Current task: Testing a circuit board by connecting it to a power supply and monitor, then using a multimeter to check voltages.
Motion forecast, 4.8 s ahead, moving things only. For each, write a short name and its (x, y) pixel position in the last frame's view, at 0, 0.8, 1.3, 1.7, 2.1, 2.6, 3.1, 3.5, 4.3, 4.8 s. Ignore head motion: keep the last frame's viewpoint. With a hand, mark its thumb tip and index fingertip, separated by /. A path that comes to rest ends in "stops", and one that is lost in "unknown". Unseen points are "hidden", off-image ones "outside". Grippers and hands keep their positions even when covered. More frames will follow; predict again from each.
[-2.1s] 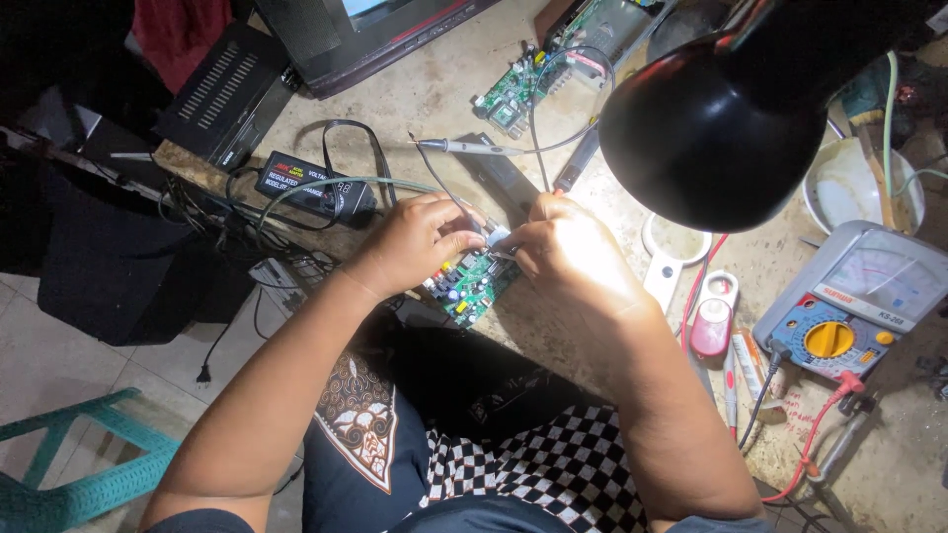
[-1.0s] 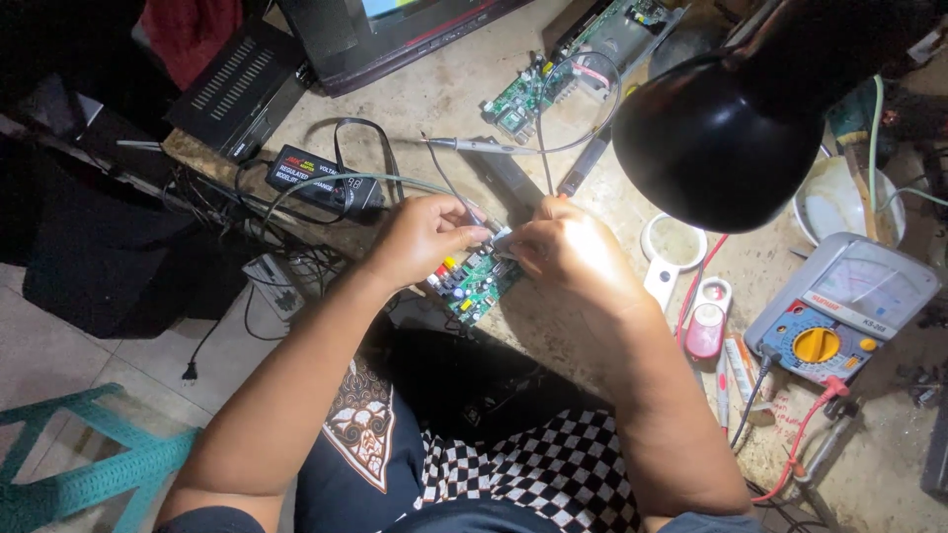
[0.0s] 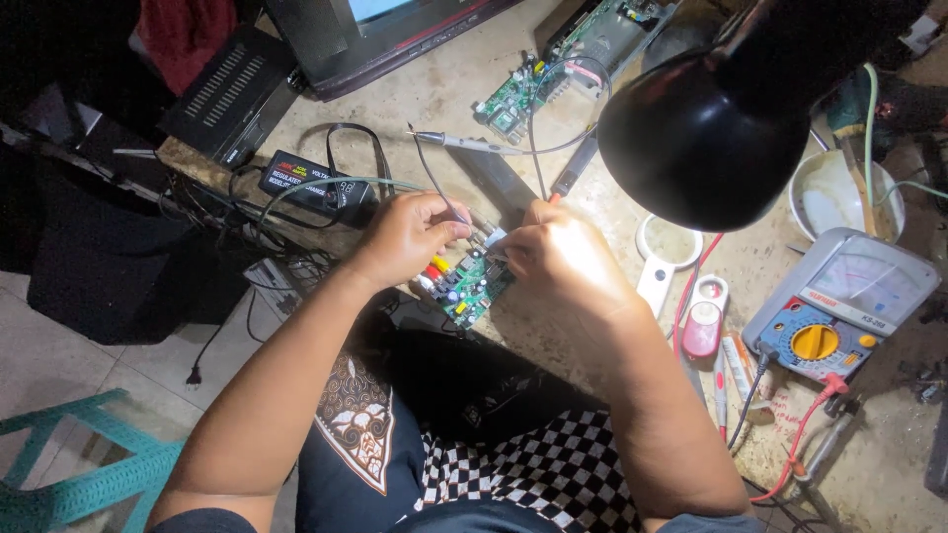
red and grey multimeter probe: (720, 388) (720, 388) (720, 388) (720, 388) (720, 388) (720, 388) (720, 388) (731, 388) (567, 518) outside
left hand: (468, 228)/(474, 215) (467, 229)/(474, 218) (468, 237)/(472, 218) (466, 239)/(468, 220) (429, 232)/(414, 208) (360, 388)/(344, 363) (379, 373)/(359, 353) (381, 374)/(362, 352) outside/(582, 510) (692, 526)/(725, 496)
right hand: (511, 261)/(505, 245) (512, 263)/(507, 248) (511, 264)/(505, 247) (509, 261)/(503, 241) (529, 228)/(531, 215) (576, 481)/(574, 459) (736, 473)/(750, 460) (743, 430)/(749, 414) outside outside

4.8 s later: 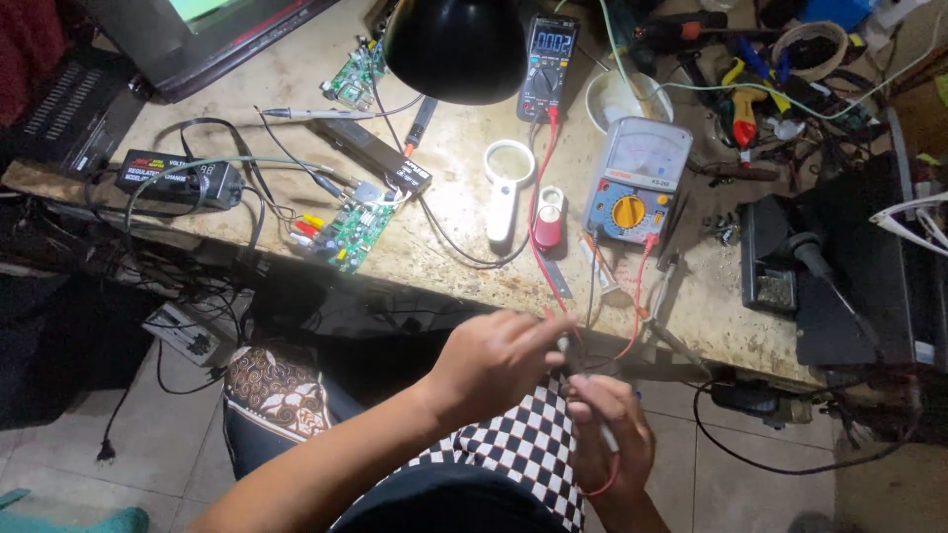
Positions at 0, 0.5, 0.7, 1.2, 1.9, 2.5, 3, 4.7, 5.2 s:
red and grey multimeter probe: (585, 392) (666, 387) (653, 384) (631, 391) (463, 361) (444, 258) (451, 243) hidden hidden
small pink and white folding loupe: (550, 219) (555, 203) (555, 203) (459, 308) (365, 376) (309, 184) (323, 176) (307, 170) (318, 179)
black desk lamp: (455, 44) (455, 44) (455, 44) (455, 44) (455, 44) (455, 44) (455, 44) hidden (472, 95)
left hand: (562, 358)/(574, 321) (588, 233)/(565, 195) (566, 225)/(566, 194) (445, 335)/(455, 298) (370, 399)/(370, 371) (323, 202)/(305, 165) (327, 189)/(324, 160) (309, 180)/(304, 152) (319, 205)/(313, 159)
right hand: (577, 411)/(574, 388) (652, 392)/(667, 356) (634, 389)/(650, 356) (615, 380)/(621, 358) (418, 364)/(413, 348) (403, 229)/(408, 215) (409, 224)/(412, 219) unknown

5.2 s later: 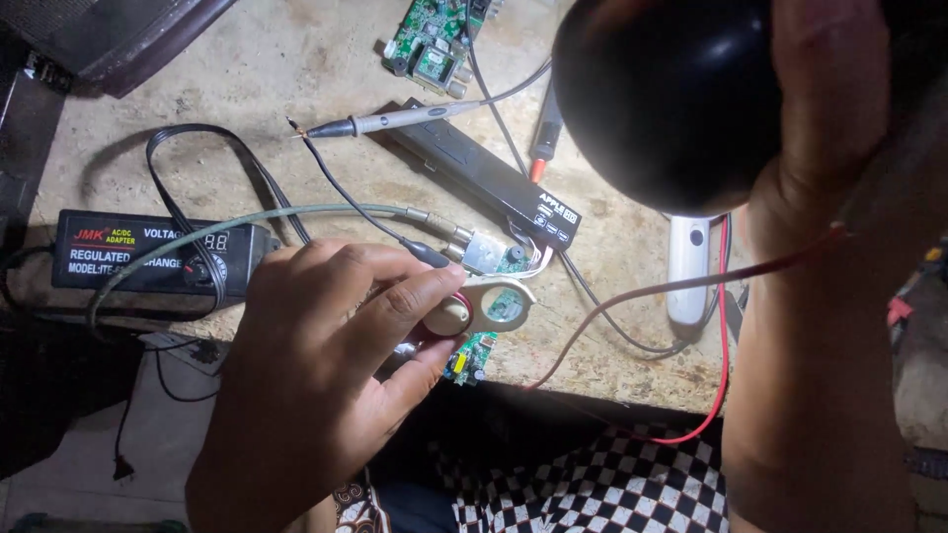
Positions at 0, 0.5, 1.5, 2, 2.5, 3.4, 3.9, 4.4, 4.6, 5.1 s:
red and grey multimeter probe: hidden (754, 311) (629, 397) (624, 402) stops
small pink and white folding loupe: (456, 311) (456, 303) (482, 333) (482, 327) (478, 322) stops
black desk lamp: (678, 96) (726, 155) stops
left hand: (452, 344)/(452, 285) (448, 320)/(447, 282) (469, 352)/(479, 310) (472, 316)/(482, 306) (463, 310)/(477, 307) (469, 307)/(477, 305) (472, 307)/(479, 304) (471, 309)/(480, 304) (470, 305)/(480, 302) (472, 313)/(481, 303)
right hand: (899, 16)/outside (773, 389)/(746, 330) (562, 369)/(568, 348) (554, 375)/(566, 356) (552, 375)/(561, 351) (562, 371)/(574, 356) (562, 364)/(573, 353) (559, 364)/(570, 349) stops

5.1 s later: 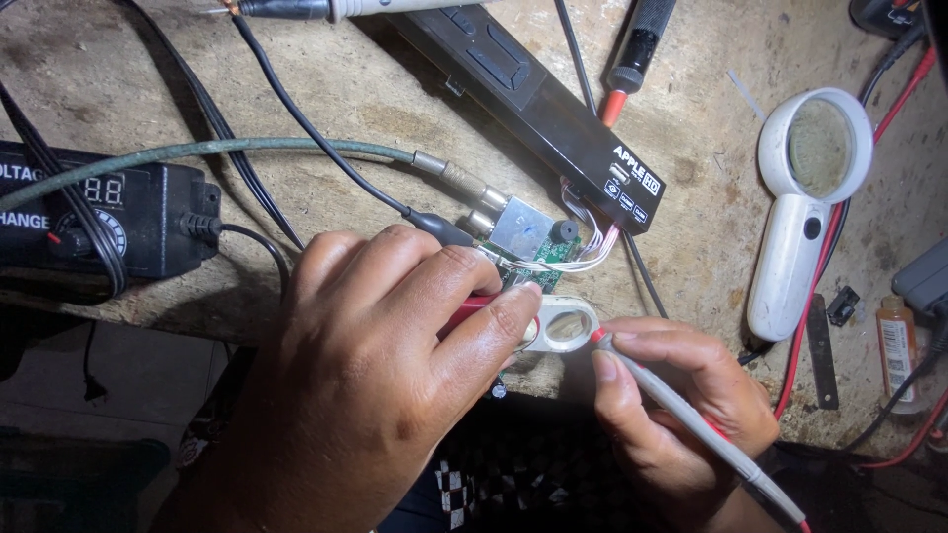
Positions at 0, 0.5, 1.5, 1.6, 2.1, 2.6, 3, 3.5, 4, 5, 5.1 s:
red and grey multimeter probe: (693, 422) (691, 427) (681, 421) (678, 421) (680, 432) stops
small pink and white folding loupe: (533, 324) (528, 330) (517, 338) stops
left hand: (515, 312)/(529, 298) (502, 356)/(531, 304) (493, 359)/(520, 309) (494, 356)/(521, 309) (502, 342)/(522, 308) (499, 346)/(522, 310) (497, 352)/(517, 312) (500, 348)/(517, 310) (501, 347)/(518, 311) (491, 364)/(516, 312) (489, 366)/(515, 313)
right hand: (601, 360)/(622, 346) (597, 362)/(607, 350) (594, 367)/(611, 346) (592, 368)/(611, 345) (587, 379)/(604, 355) (581, 380)/(597, 356) (579, 380)/(594, 353) (579, 376)/(594, 351) stops

